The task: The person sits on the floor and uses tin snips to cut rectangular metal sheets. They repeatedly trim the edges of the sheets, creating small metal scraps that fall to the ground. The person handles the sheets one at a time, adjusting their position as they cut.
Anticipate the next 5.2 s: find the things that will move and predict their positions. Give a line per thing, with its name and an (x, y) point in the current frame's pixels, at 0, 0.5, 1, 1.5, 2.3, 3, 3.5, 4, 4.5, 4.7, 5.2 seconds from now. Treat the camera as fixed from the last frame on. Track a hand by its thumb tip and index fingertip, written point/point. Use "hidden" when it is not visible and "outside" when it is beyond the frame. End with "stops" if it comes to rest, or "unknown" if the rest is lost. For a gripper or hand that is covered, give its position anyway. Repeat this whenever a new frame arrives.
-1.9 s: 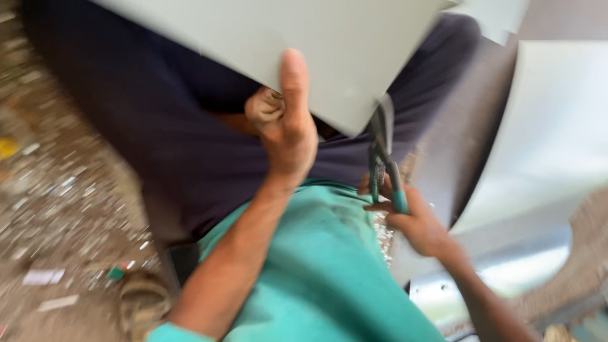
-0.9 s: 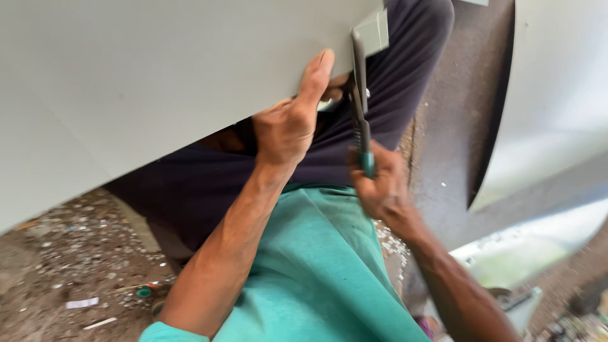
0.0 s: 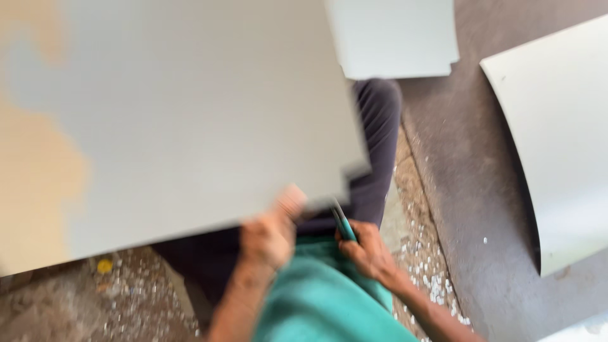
tin snips with teal handles: (341, 219) (349, 193) (333, 190) (315, 208) (301, 222) (301, 222) (301, 222) (301, 222) (301, 222) (301, 222) (299, 211)
grey metal sheet: (181, 119) outside outside outside outside hidden hidden hidden hidden hidden hidden
stack of notched grey metal sheets: (394, 36) (394, 36) (394, 36) (394, 36) (394, 36) outside outside (397, 35) (396, 59) (413, 46) (413, 46)
shiny scribed metal sheet: hidden (85, 5) (85, 5) (119, 58) (87, 29) stops
left hand: (290, 195)/(284, 180) (407, 68)/(386, 65) (259, 49)/(268, 31) (135, 95)/(82, 69) (96, 191)/(124, 201) (138, 222)/(149, 222) (158, 224)/(165, 225) (153, 221)/(158, 222) (131, 190)/(136, 191) (27, 181)/(58, 170) (65, 185)/(75, 179)
right hand: (346, 246)/(344, 243) (344, 238)/(339, 234) (339, 238)/(334, 233) (340, 235)/(336, 234) (400, 126)/(396, 124) (398, 38)/(393, 46) (386, 43)/(379, 57) (439, 100)/(438, 108) (438, 127)/(433, 141) (409, 118)/(407, 126) (308, 222)/(333, 211)

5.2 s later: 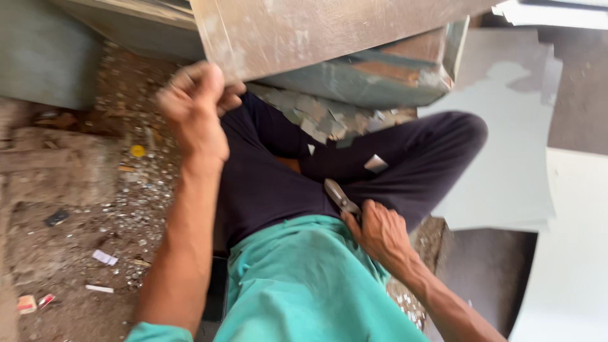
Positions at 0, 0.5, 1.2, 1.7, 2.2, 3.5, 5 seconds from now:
tin snips with teal handles: (346, 204) (358, 224) (377, 212) (374, 185) (368, 205) (368, 205) (375, 201)
shiny scribed metal sheet: (318, 28) (318, 28) (318, 28) (339, 49) (325, 40) stops
left hand: (210, 65)/(216, 65) (377, 151)/(384, 144) (260, 129)/(273, 106) (272, 117)/(277, 120) (130, 170)/(130, 158) (263, 73)/(256, 64) (245, 83)/(272, 83)
right hand: (344, 217)/(369, 221) (361, 239)/(369, 242) (384, 265)/(368, 239) (367, 226)/(359, 224) (378, 243)/(379, 221) (379, 105)/(388, 93) (394, 232)/(398, 228)

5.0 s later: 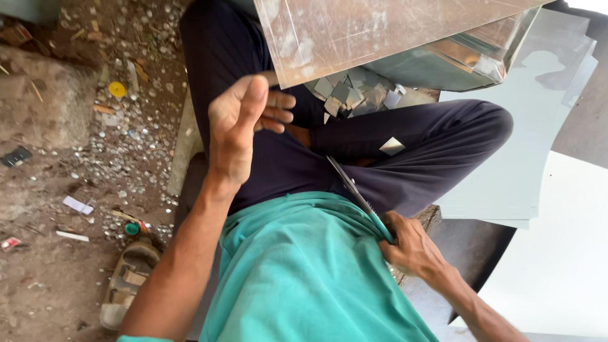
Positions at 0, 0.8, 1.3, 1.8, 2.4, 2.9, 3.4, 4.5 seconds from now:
tin snips with teal handles: (361, 198) (355, 172) (358, 179) (375, 185) (364, 198) (371, 198) (372, 192) (352, 185)
shiny scribed metal sheet: (380, 28) (360, 41) (356, 50) (282, 45) (317, 85) (326, 78) (288, 72) (371, 81)
left hand: (259, 81)/(287, 76) (286, 112)/(292, 109) (287, 120)/(290, 115) (296, 71)/(302, 108) (386, 132)/(383, 127) (403, 102)/(395, 104) (309, 102)/(322, 91) (299, 127)/(298, 127)
right hand: (385, 245)/(388, 239) (357, 230)/(331, 192) (355, 208)/(346, 204) (390, 232)/(363, 198) (368, 235)/(361, 195) (384, 217)/(380, 210) (385, 230)/(383, 232) (341, 225)/(334, 220)

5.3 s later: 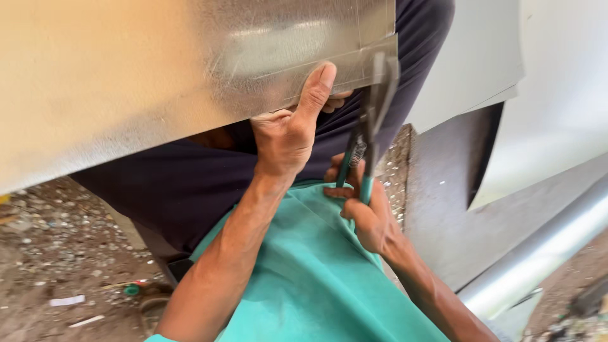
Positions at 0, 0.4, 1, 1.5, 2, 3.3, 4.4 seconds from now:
tin snips with teal handles: (367, 133) (357, 122) (400, 140) (344, 132) (258, 153) (347, 135) (360, 130)
shiny scribed metal sheet: (181, 66) (179, 71) (168, 59) (189, 38) (261, 17) (183, 85) (152, 79)
left hand: (326, 79)/(324, 72) (329, 79)/(326, 71) (367, 72)/(356, 65) outside (163, 144)/(168, 135) (323, 90)/(320, 82) (101, 118)/(127, 72)
right hand: (350, 212)/(334, 165) (351, 202)/(336, 167) (381, 183)/(375, 178) (355, 196)/(346, 192) (293, 237)/(255, 192) (344, 212)/(327, 167) (375, 178)/(369, 181)

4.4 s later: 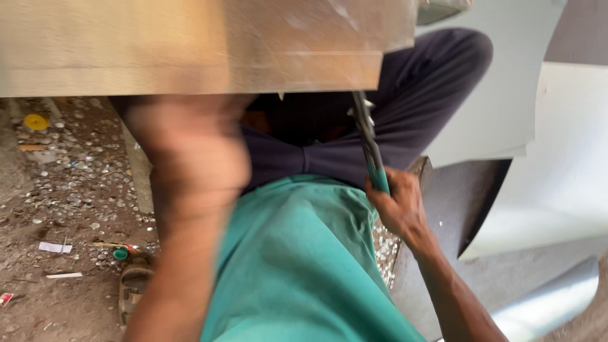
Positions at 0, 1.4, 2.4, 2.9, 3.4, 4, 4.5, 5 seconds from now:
tin snips with teal handles: (370, 143) (316, 138) (372, 141) (402, 166) (364, 156) (373, 141) (358, 113) (273, 112)
shiny scribed metal sheet: (204, 46) (385, 24) (212, 66) outside outside outside outside hidden
left hand: (161, 60)/(187, 31) (211, 8)/(220, 35) (377, 83)/(373, 75) (381, 103)/(373, 88) (382, 83)/(378, 62) outside outside (130, 45)/(137, 42)
right hand: (378, 190)/(372, 193) (343, 209)/(327, 199) (346, 195)/(340, 188) (378, 199)/(374, 202) (360, 195)/(357, 191) (369, 194)/(366, 193) (357, 173)/(351, 166) (304, 185)/(269, 155)

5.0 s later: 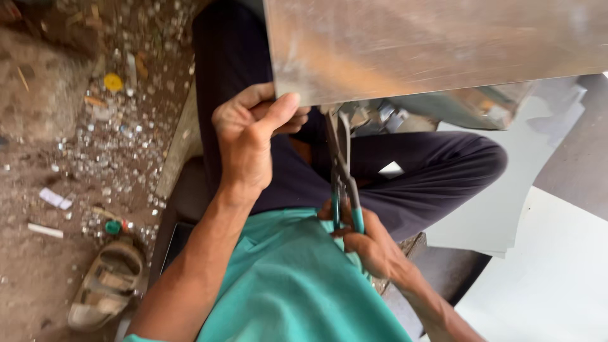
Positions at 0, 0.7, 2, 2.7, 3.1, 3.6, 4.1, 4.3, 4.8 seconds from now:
tin snips with teal handles: (343, 176) (333, 152) (400, 190) (420, 211) (367, 195) (329, 163) (337, 160) (338, 160) (403, 211)
shiny scribed metal sheet: (427, 43) (386, 42) (355, 98) (320, 86) (318, 78) (386, 84) (390, 83) (403, 84) (378, 85)
left hand: (288, 103)/(290, 102) (295, 93)/(293, 103) (419, 146)/(418, 139) (404, 151)/(396, 143) (192, 46)/(196, 32) (307, 102)/(305, 103) (312, 98)/(308, 104) (308, 58)/(303, 94) (428, 139)/(425, 131)
right hand: (352, 244)/(324, 208) (332, 210)/(330, 208) (382, 243)/(374, 211) (395, 240)/(390, 239) (367, 244)/(356, 239) (324, 233)/(306, 192) (331, 219)/(327, 218) (337, 220)/(335, 220) (369, 256)/(363, 221)

